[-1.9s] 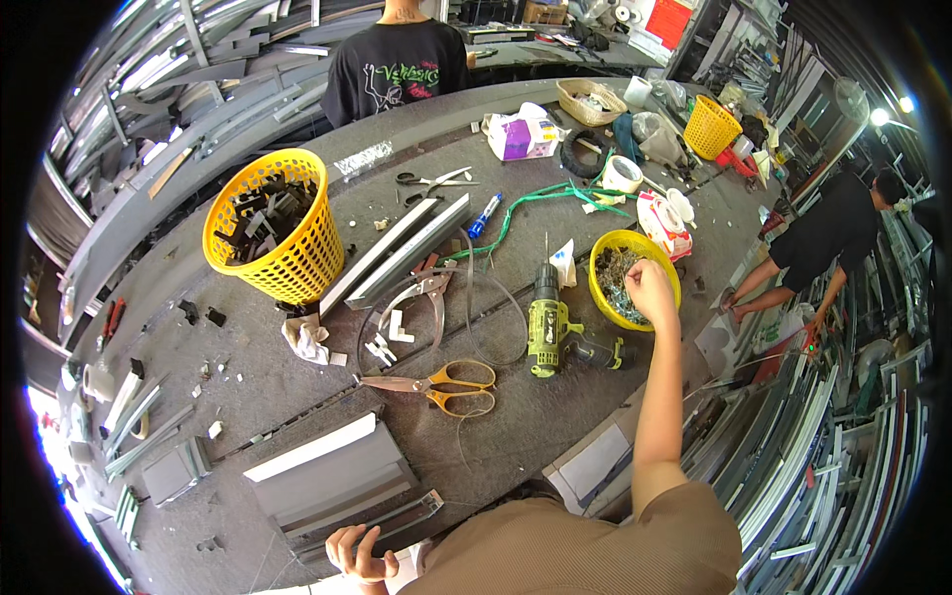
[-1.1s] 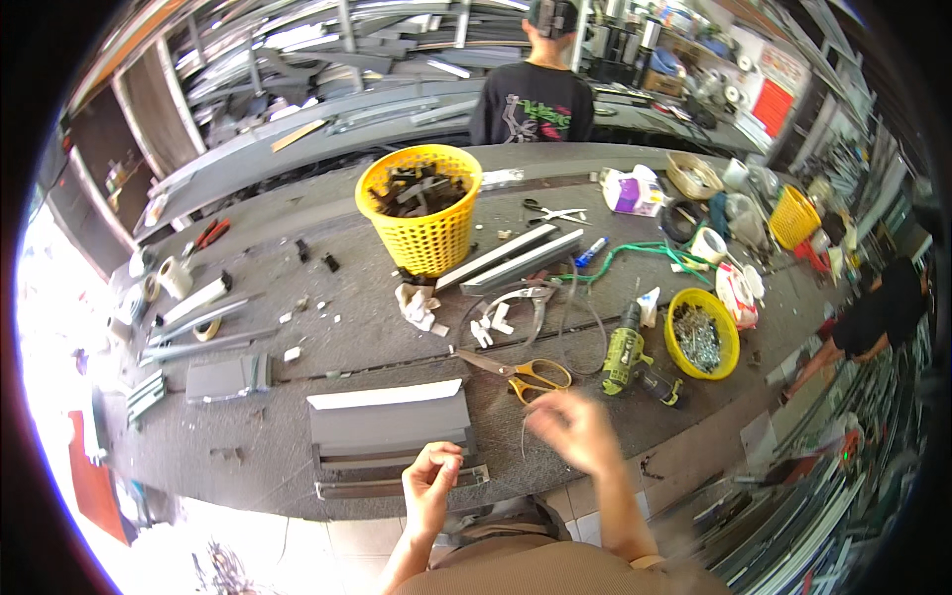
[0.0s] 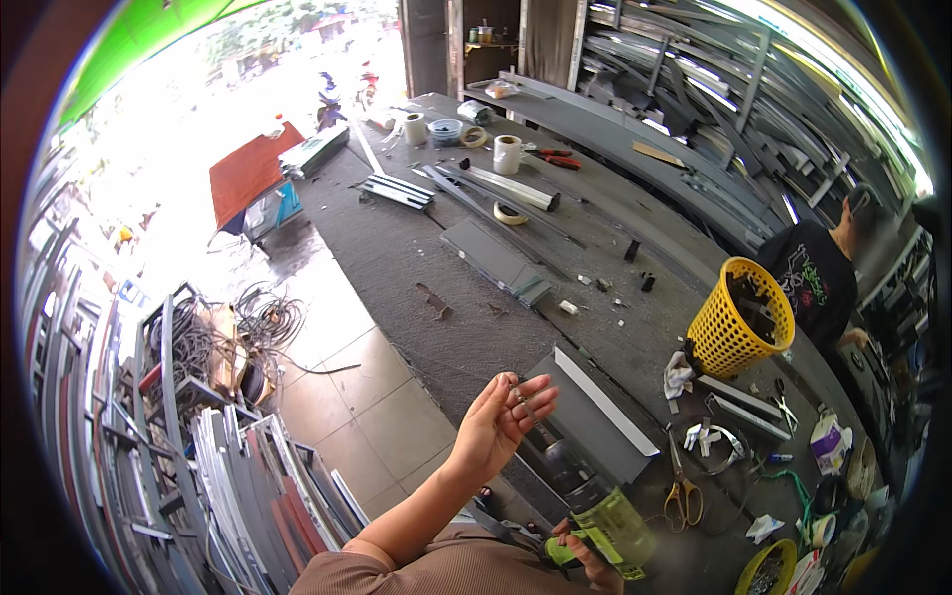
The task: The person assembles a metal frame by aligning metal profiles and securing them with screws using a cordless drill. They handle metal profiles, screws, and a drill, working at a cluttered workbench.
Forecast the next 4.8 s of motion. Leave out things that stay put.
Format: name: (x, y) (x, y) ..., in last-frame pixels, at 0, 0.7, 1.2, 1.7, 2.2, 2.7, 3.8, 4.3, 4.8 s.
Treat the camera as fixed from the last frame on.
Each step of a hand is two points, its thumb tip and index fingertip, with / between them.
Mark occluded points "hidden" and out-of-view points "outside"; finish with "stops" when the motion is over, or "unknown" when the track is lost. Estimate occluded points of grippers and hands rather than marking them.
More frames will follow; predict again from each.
green cordless drill: (604, 521) (594, 509) (586, 517) (609, 564) outside outside (677, 564) (682, 544) (708, 562)
small silver screw: (513, 384) (480, 401) (492, 395) (549, 436) (574, 474) (586, 511) (585, 503) (585, 501) (584, 515)
left hand: (495, 380)/(512, 386) (465, 396)/(483, 399) (470, 390)/(490, 390) (540, 432)/(558, 436) (562, 472)/(581, 477) (559, 509)/(594, 518) (559, 487)/(595, 517) stops
right hand: (573, 535)/(560, 534) (569, 523)/(561, 518) (557, 529)/(551, 516) (578, 584)/(580, 556) outside/(604, 594) outside (679, 576)/(666, 581) (675, 559)/(675, 557) (733, 539)/(706, 563)

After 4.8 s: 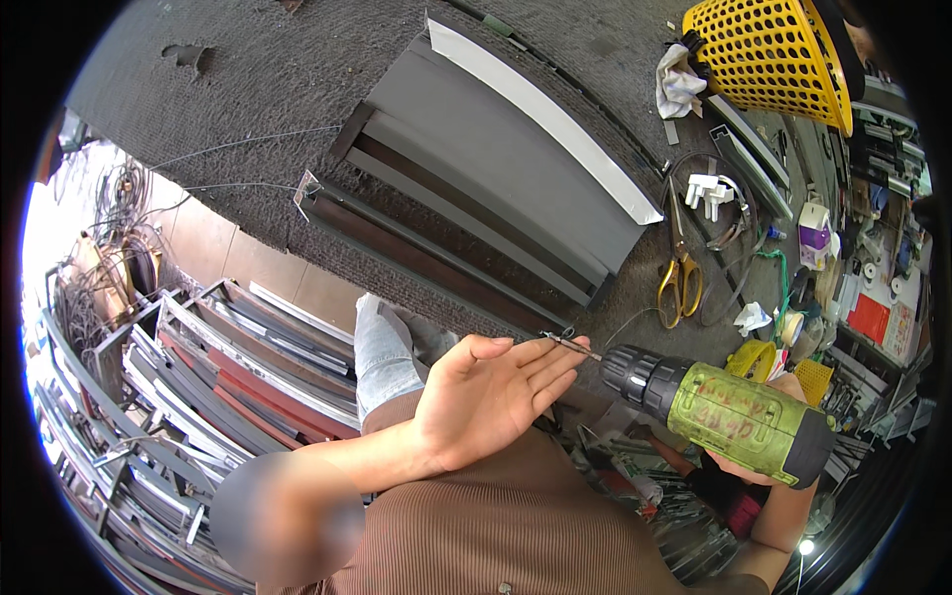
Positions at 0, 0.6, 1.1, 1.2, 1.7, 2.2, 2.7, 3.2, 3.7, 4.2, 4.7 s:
green cordless drill: (717, 411) (715, 415) (714, 422) (708, 431) (704, 443) (689, 459) (604, 515) (609, 499) (615, 499) (644, 493) (652, 483)
small silver screw: (546, 333) (543, 338) (540, 339) (540, 340) (544, 335) (543, 333) (542, 321) (559, 307) (556, 309) (550, 321) (550, 340)
left hand: (506, 342)/(567, 343) (503, 356)/(571, 343) (505, 357)/(569, 346) (505, 358)/(565, 345) (507, 344)/(568, 346) (523, 362)/(560, 351) (472, 317)/(495, 288) (474, 301)/(495, 273) (479, 300)/(503, 278) (485, 310)/(514, 293) (481, 321)/(523, 304)
right hand: (749, 389)/(708, 395) (725, 426)/(715, 389) (723, 428)/(710, 390) (719, 433)/(707, 397) (713, 443)/(705, 407) (707, 452)/(698, 417) (632, 500)/(646, 473) (636, 506)/(646, 460) (635, 505)/(652, 462) (639, 503)/(666, 459) (641, 503)/(659, 470)

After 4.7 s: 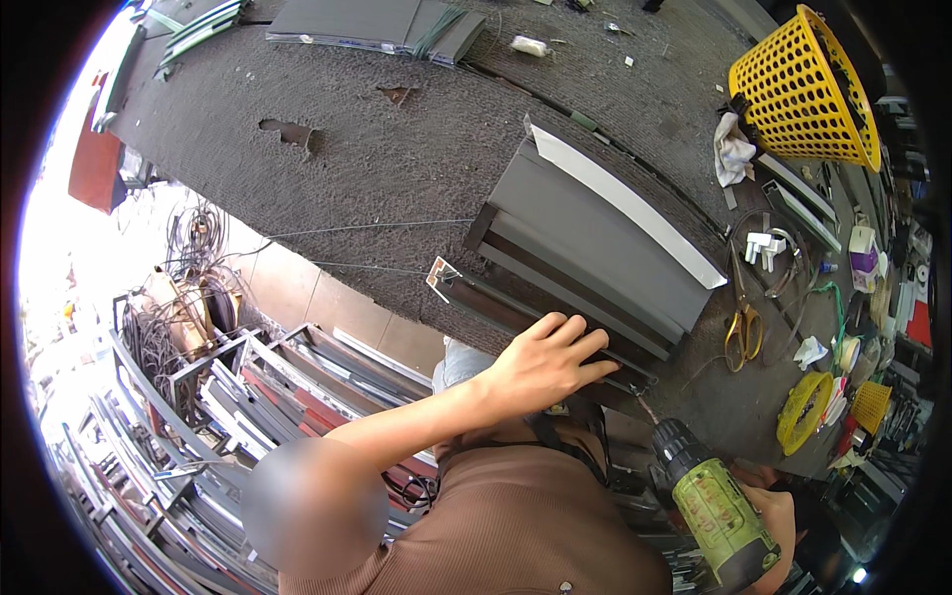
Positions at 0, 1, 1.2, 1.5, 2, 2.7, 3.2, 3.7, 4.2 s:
green cordless drill: (712, 503) (720, 505) (722, 504) (723, 502) (680, 510) (678, 500) (699, 500) (685, 521) (673, 506)
small silver screw: (634, 388) (637, 391) (637, 390) (638, 391) (633, 371) (641, 357) (628, 367) (619, 388) hidden
left hand: (579, 375)/(613, 360) (592, 376)/(609, 358) (590, 375)/(609, 356) (592, 374)/(610, 354) (584, 360)/(600, 342) (576, 352)/(592, 331) (576, 359)/(592, 341) (584, 360)/(588, 349) (583, 355)/(587, 342)
right hand: (703, 519)/(718, 492) (703, 536)/(743, 498) (708, 533)/(747, 496) (706, 532)/(750, 496) (679, 526)/(699, 497) (680, 524)/(692, 497) (677, 536)/(689, 510) (666, 551)/(683, 529) (659, 543)/(675, 514)

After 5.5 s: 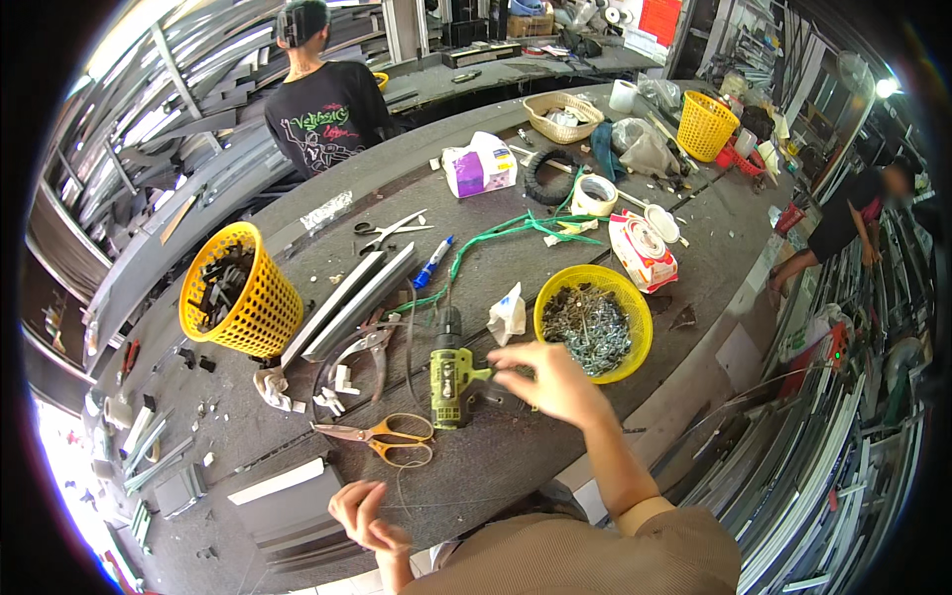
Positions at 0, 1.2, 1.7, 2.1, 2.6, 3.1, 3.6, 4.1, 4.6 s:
green cordless drill: (449, 378) (450, 381) (454, 382) (456, 385) (456, 384) (458, 385) (471, 398) (528, 365) outside
grey metal channel profile with white strip: (315, 553) (315, 553) (315, 553) (315, 553) (315, 553) (315, 553) (315, 553) (315, 553) (328, 574)
left hand: (372, 520)/(380, 490) (467, 400)/(439, 373) (471, 403)/(445, 377) (474, 405)/(450, 378) (471, 406)/(449, 381) (483, 411)/(454, 380) (316, 536)/(292, 528) (283, 591)/(271, 578) (302, 588)/(291, 578)
right hand: (507, 374)/(503, 352) (577, 297)/(578, 297) (445, 272)/(442, 278) (453, 276)/(445, 280) (455, 276)/(446, 281) (465, 263)/(472, 248) (511, 439)/(514, 360) (556, 373)/(547, 340) outside

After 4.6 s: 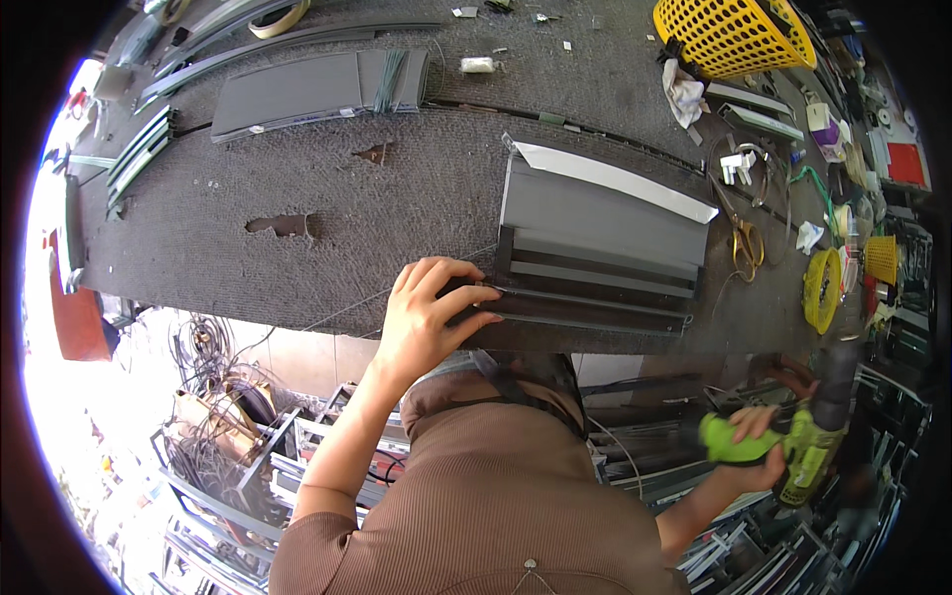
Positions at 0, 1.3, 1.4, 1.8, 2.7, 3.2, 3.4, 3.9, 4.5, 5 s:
green cordless drill: (814, 439) (698, 424) (697, 425) (704, 414) (706, 392) (663, 446) (671, 464) (618, 552) (573, 484) (580, 410)
grey metal channel profile with white strip: (583, 314) (593, 311) (593, 313) (593, 319) (587, 315) (595, 322) (595, 325) (594, 333) (589, 322) (584, 326)
small silver screw: hidden (543, 310) (537, 317) (535, 313) (529, 316) (536, 326) (547, 330) (559, 372) hidden hidden
left hand: (491, 319)/(488, 295) (524, 319)/(526, 303) (523, 326)/(521, 308) (522, 323)/(522, 308) (518, 348)/(518, 316) (502, 330)/(502, 311) (500, 329)/(503, 308) (497, 329)/(504, 311) (495, 315)/(504, 304) (497, 315)/(505, 295)
right hand: (776, 455)/(772, 405) (667, 468)/(650, 433) (659, 469)/(653, 423) (660, 450)/(666, 423) (687, 455)/(700, 426) (670, 467)/(666, 434) (657, 498)/(666, 449) (621, 561)/(623, 532) (567, 536)/(610, 505) (588, 462)/(611, 411)

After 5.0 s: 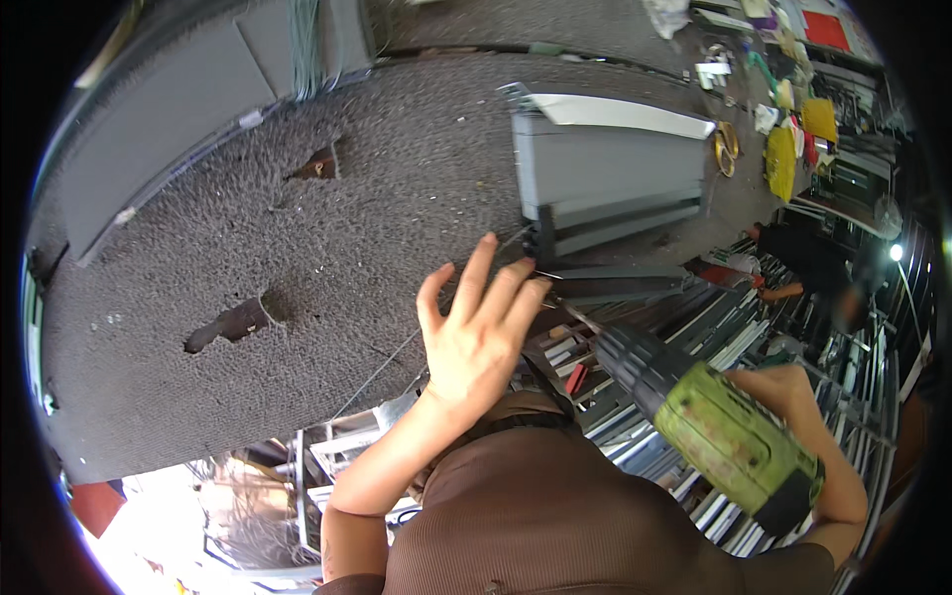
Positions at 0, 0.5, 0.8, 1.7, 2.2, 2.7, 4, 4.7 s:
green cordless drill: (717, 430) (821, 156) (751, 94) (768, 111) stops
grey metal channel profile with white strip: (613, 283) (566, 254) (562, 272) (543, 258) (538, 245) (555, 251) (623, 217) (623, 217)
left hand: (527, 308)/(533, 287) (505, 292)/(498, 277) (545, 313)/(545, 284) (571, 296)/(576, 265) (564, 286)/(569, 199) (670, 264)/(661, 215) (393, 370)/(403, 356) (335, 375)/(334, 368)
right hand: (704, 445)/(698, 385) (799, 172)/(814, 164) (750, 119)/(766, 99) (639, 265)/(650, 239) (634, 254)/(645, 213) (658, 273)/(667, 247) (465, 512)/(442, 498) (513, 351)/(513, 340)

